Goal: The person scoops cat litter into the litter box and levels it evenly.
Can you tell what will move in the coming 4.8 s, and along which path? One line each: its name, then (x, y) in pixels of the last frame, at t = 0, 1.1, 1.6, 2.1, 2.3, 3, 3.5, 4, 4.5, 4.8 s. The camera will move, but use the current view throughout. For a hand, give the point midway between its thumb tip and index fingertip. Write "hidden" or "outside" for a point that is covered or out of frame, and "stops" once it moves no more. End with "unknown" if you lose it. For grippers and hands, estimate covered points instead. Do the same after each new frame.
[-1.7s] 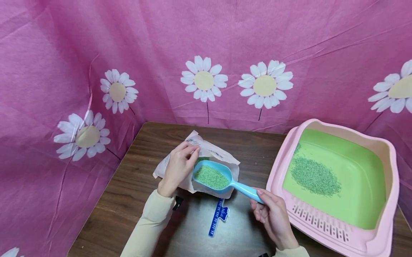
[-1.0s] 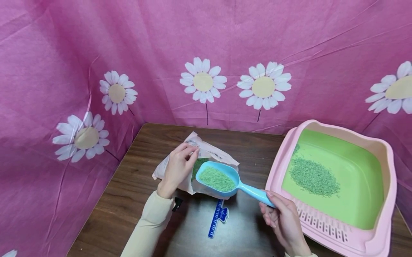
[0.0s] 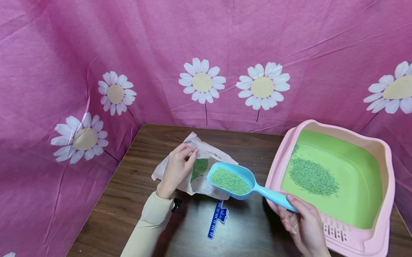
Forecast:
light blue plastic scoop: (243, 184) (266, 180) (285, 176) (301, 171) (311, 170) (336, 171) (341, 174) (337, 180) (337, 184) (337, 186)
right hand: (289, 198) (322, 204) (342, 205) (360, 206) (370, 210) (400, 222) (403, 225) (392, 224) stops

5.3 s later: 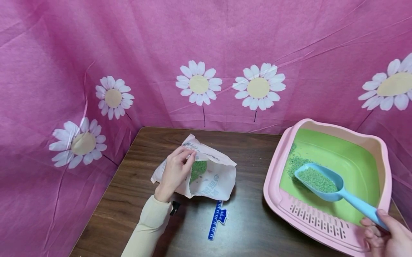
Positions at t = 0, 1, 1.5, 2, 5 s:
right hand: (383, 219) (375, 218) unknown

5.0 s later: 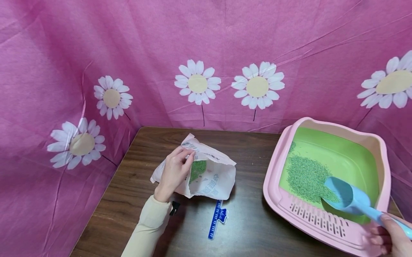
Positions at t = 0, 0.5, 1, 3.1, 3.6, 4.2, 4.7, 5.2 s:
light blue plastic scoop: hidden hidden (361, 197) (360, 180) (329, 183) (300, 186) (261, 193) (239, 189)

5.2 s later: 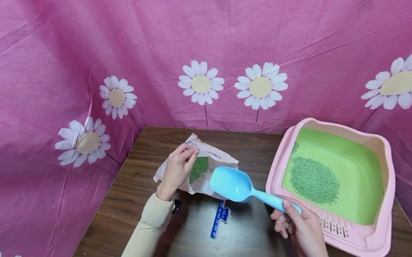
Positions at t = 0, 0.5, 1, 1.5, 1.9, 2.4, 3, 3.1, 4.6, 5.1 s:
light blue plastic scoop: (241, 188) (226, 183) (216, 185) (213, 183) (212, 181) (209, 179) (205, 175) (204, 174) (203, 170) (203, 171)
right hand: (287, 205) (260, 193) (241, 193) (232, 195) (232, 193) (226, 193) (219, 188) (220, 187) (216, 177) (220, 179)

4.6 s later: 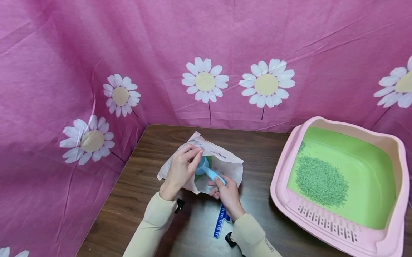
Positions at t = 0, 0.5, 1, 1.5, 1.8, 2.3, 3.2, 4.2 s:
light blue plastic scoop: (206, 169) (207, 170) (207, 170) (207, 172) (210, 171) (213, 171) (214, 173) (217, 175)
right hand: (219, 177) (223, 179) (225, 180) (227, 183) (231, 185) (238, 187) (242, 187) (249, 188)

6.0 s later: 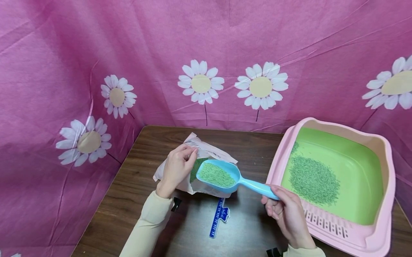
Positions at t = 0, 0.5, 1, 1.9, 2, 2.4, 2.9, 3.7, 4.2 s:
light blue plastic scoop: (230, 178) (242, 179) (257, 177) (320, 163) (326, 163) (337, 162) (338, 166) (335, 170) (334, 171)
right hand: (274, 189) (292, 192) (313, 193) (378, 203) (382, 203) (390, 200) (383, 195) (369, 189) (365, 188)

